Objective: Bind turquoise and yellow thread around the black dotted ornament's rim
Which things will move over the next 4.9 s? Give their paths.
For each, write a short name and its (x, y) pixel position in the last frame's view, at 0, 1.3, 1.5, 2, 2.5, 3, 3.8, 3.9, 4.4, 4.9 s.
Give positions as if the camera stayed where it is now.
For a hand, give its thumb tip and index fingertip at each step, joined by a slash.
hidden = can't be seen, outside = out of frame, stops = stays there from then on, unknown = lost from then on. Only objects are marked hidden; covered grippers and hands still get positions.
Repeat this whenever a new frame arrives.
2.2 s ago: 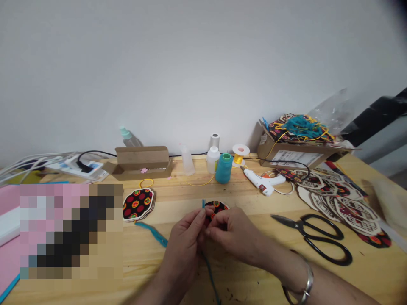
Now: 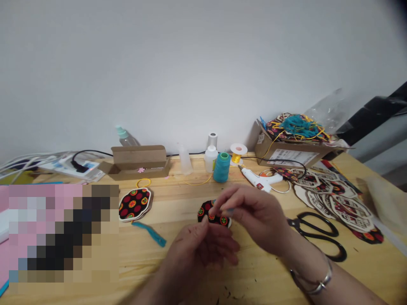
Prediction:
long turquoise thread bundle: (225, 213) (205, 265) (203, 268) (200, 268) stops
large black scissors: (301, 227) (301, 227) (301, 227) (301, 227) (301, 227) (301, 227) (302, 227) (301, 227) (273, 227) (252, 228)
left hand: (213, 220)/(231, 236) (207, 212)/(211, 220) (209, 214)/(213, 223) (209, 216)/(216, 221) (209, 215)/(216, 220) (208, 213)/(215, 218) (209, 214)/(214, 218) (208, 213)/(213, 217) (210, 213)/(214, 217) (209, 212)/(214, 214)
right hand: (226, 209)/(224, 217) outside (212, 214)/(219, 228) (243, 169)/(237, 177) (235, 174)/(230, 178) (237, 190)/(226, 167) (313, 231)/(299, 219) (316, 233)/(300, 220) (267, 243)/(268, 232) (242, 244)/(256, 242)

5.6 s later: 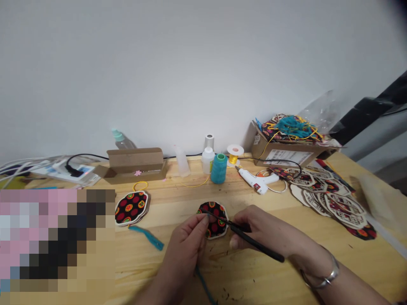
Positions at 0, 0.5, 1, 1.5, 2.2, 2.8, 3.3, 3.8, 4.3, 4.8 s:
large black scissors: (240, 230) (240, 231) (239, 230) (239, 229) (240, 230) (291, 237) (300, 223) stops
left hand: (210, 216)/(215, 220) (209, 216)/(214, 219) (208, 216)/(213, 218) (209, 215)/(213, 220) (208, 215)/(213, 219) (194, 207)/(208, 214) (181, 206)/(209, 208) (187, 209)/(211, 205) (203, 214)/(213, 214) (213, 220)/(217, 230)
right hand: (231, 247)/(244, 244) (231, 247)/(244, 244) (231, 247)/(245, 243) (231, 246)/(244, 243) (231, 250)/(247, 248) (303, 247)/(303, 249) (290, 224)/(287, 222) (202, 237)/(201, 229) (213, 217)/(213, 224) (219, 211)/(219, 218)

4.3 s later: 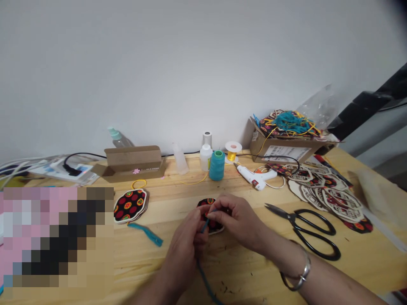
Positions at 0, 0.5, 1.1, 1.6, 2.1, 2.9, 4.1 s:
long turquoise thread bundle: (200, 268) (201, 271) (198, 263) (199, 266) (200, 268) (201, 267) (195, 258)
left hand: (200, 211)/(211, 211) (210, 217)/(215, 226) (200, 209)/(202, 217) (195, 208)/(197, 216) (196, 208)/(198, 216) stops
right hand: (210, 214)/(211, 220) (216, 207)/(216, 214) (230, 193)/(228, 197) (242, 195)/(241, 200) (229, 203)/(228, 208) (250, 175)/(248, 178) (223, 181)/(222, 188)

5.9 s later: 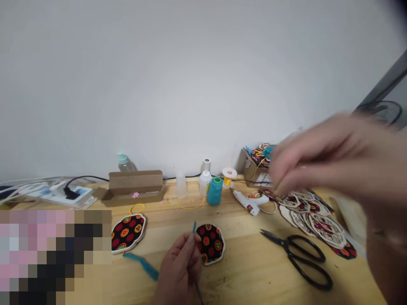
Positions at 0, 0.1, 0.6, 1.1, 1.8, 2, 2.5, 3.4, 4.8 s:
long turquoise thread bundle: (197, 286) (197, 285) (206, 302) (206, 299) (206, 298) (206, 298) (207, 297) (205, 293) (216, 230)
left hand: (199, 234)/(197, 243) (196, 234)/(195, 241) (207, 239)/(209, 255) (207, 239)/(208, 253) (209, 241)/(213, 259) (209, 244)/(214, 256) (207, 243)/(211, 255) (208, 241)/(211, 253) (208, 243)/(214, 244)

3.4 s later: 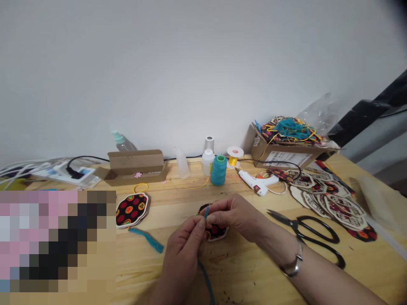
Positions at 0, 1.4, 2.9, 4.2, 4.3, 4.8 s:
long turquoise thread bundle: (204, 270) (217, 210) (209, 267) (202, 275) stops
left hand: (208, 221)/(212, 232) (208, 222)/(215, 223) (211, 219)/(216, 224) (209, 219)/(211, 233) (209, 219)/(211, 232) (207, 217)/(211, 223)
right hand: (207, 221)/(201, 221) (239, 179)/(237, 185) outside (205, 214)/(208, 220) (205, 214)/(208, 220) (224, 199)/(224, 206)

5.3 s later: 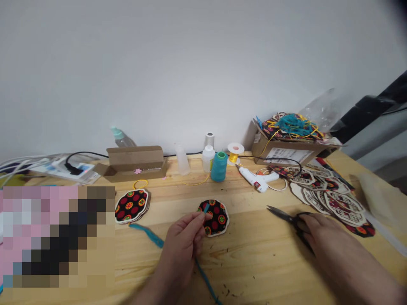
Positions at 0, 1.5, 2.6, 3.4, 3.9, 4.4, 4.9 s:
large black scissors: (296, 223) (245, 218) (238, 218) (237, 217) (237, 218) (240, 224) (273, 228)
left hand: (207, 214)/(210, 218) (209, 214)/(212, 212) (208, 214)/(213, 216) (208, 214)/(213, 217) (210, 215)/(213, 215) (208, 212)/(211, 216) (201, 210)/(202, 214)
right hand: (307, 227)/(297, 222) (236, 226)/(250, 230) (229, 228)/(249, 236) (228, 226)/(251, 233) (229, 230)/(250, 233) (232, 245)/(244, 241) (285, 233)/(284, 233)

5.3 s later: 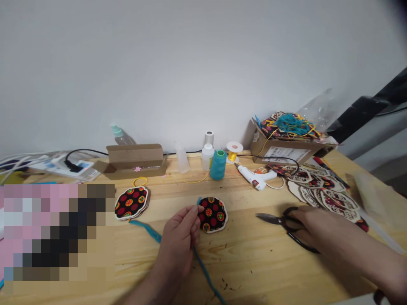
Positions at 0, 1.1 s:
long turquoise thread bundle: (203, 266) (202, 254)
large black scissors: (287, 224) (301, 215)
left hand: (200, 207)/(202, 210) (197, 197)/(201, 202)
right hand: (297, 224)/(298, 230) (218, 185)/(215, 190)

